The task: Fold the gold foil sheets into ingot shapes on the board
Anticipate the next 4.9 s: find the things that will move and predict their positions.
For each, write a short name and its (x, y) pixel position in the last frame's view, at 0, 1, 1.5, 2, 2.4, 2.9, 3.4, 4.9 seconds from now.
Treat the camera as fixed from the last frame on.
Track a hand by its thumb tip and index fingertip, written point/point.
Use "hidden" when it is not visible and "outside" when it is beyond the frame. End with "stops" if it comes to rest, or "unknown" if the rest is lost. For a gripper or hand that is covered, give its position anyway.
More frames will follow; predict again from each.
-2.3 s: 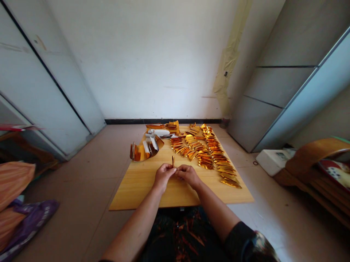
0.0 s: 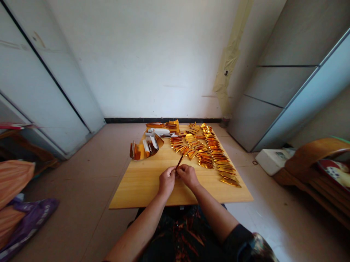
left hand: (174, 170)/(178, 167) (175, 171)/(178, 168) (173, 171)/(175, 165) (174, 172)/(178, 167) (179, 177)/(178, 163) (173, 174)/(176, 163) stops
right hand: (178, 170)/(176, 172) (177, 169)/(176, 172) (177, 171)/(177, 173) (180, 166)/(181, 163) (180, 166)/(183, 163) (180, 165)/(183, 162) (178, 168)/(180, 164) (175, 172)/(177, 173)

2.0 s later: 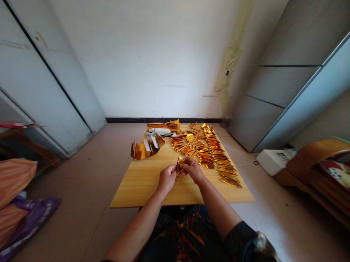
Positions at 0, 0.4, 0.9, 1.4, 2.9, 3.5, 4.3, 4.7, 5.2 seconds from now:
left hand: (174, 172)/(179, 167) (180, 176)/(179, 162) (174, 173)/(176, 163) (175, 172)/(176, 163) (175, 171)/(174, 169) (173, 171)/(174, 170) (173, 170)/(170, 165) (173, 172)/(171, 162) (174, 172)/(174, 164)
right hand: (181, 165)/(182, 163) (180, 165)/(184, 163) (180, 165)/(184, 162) (179, 167)/(180, 164) (176, 172)/(178, 172) (178, 172)/(176, 174) (180, 170)/(179, 171) (180, 170)/(179, 171) (178, 167)/(177, 169)

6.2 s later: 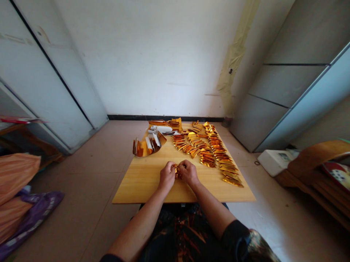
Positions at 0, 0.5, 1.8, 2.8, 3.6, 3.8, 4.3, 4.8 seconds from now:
gold foil ingot: (177, 170) (176, 167) (196, 168) (208, 165) stops
left hand: (173, 167)/(176, 166) (175, 170)/(174, 159) (182, 173)/(179, 160) (181, 173)/(180, 164) (170, 168)/(172, 164) (157, 164)/(160, 160) (152, 155)/(150, 153) (150, 156)/(152, 157)
right hand: (181, 165)/(179, 168) (180, 165)/(179, 167) (202, 168)/(201, 172) (214, 167)/(213, 168) (190, 177)/(188, 180) (183, 172)/(181, 175) (176, 169)/(176, 173) (176, 171)/(176, 174)

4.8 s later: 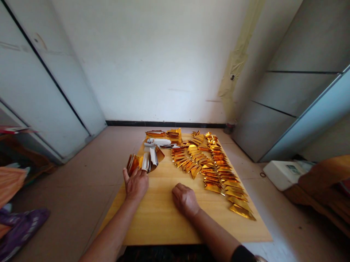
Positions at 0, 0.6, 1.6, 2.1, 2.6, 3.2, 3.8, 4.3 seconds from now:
gold foil sheet with white back: hidden hidden (172, 185) (176, 193) (176, 191) (175, 188) (171, 185) (169, 185)
left hand: (146, 174)/(148, 174) (148, 173)/(147, 175) (167, 177)/(165, 166) (167, 182)/(174, 173) (174, 209)/(178, 199) (174, 201)/(175, 204) (165, 188)/(166, 175) (161, 189)/(163, 182)
right hand: (175, 193)/(175, 197) (175, 193)/(174, 197) (180, 184)/(180, 172) (185, 194)/(182, 189) (186, 195)/(183, 193) (182, 197)/(181, 200) (176, 177)/(176, 180) (177, 176)/(177, 179)

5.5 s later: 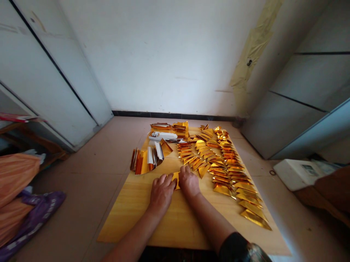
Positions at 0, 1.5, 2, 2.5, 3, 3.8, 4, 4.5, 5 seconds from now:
left hand: (173, 185)/(178, 181) (172, 184)/(178, 181) (173, 181)/(177, 179) (171, 185)/(175, 174) (166, 191)/(171, 182) (171, 183)/(172, 186) (171, 177)/(173, 181) (171, 176)/(171, 178) (172, 175)/(172, 177)
right hand: (182, 174)/(181, 173) (184, 190)/(184, 182) (173, 191)/(176, 175) (171, 198)/(177, 177) (173, 199)/(177, 179) (185, 186)/(183, 187) (187, 181)/(185, 182) (186, 176)/(186, 177) (187, 177)/(187, 177)

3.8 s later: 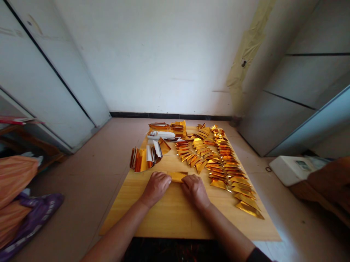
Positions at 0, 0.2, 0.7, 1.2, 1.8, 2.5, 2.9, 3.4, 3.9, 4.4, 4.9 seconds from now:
left hand: (170, 180)/(171, 183) (170, 174)/(171, 178) (170, 173)/(170, 176) (171, 173)/(170, 174) (170, 172)/(170, 174) (171, 173)/(170, 174) (173, 175)/(173, 177) (173, 181)/(174, 182) (172, 183)/(175, 181) (168, 184)/(175, 181) (165, 185)/(173, 181)
right hand: (184, 182)/(181, 183) (185, 177)/(183, 179) (184, 173)/(184, 174) (185, 174)/(185, 174) (185, 174)/(186, 174) (185, 173)/(185, 173) (182, 175)/(182, 176) (182, 175)/(182, 175) (177, 184)/(177, 184) (185, 185)/(184, 186) (188, 186)/(186, 186)

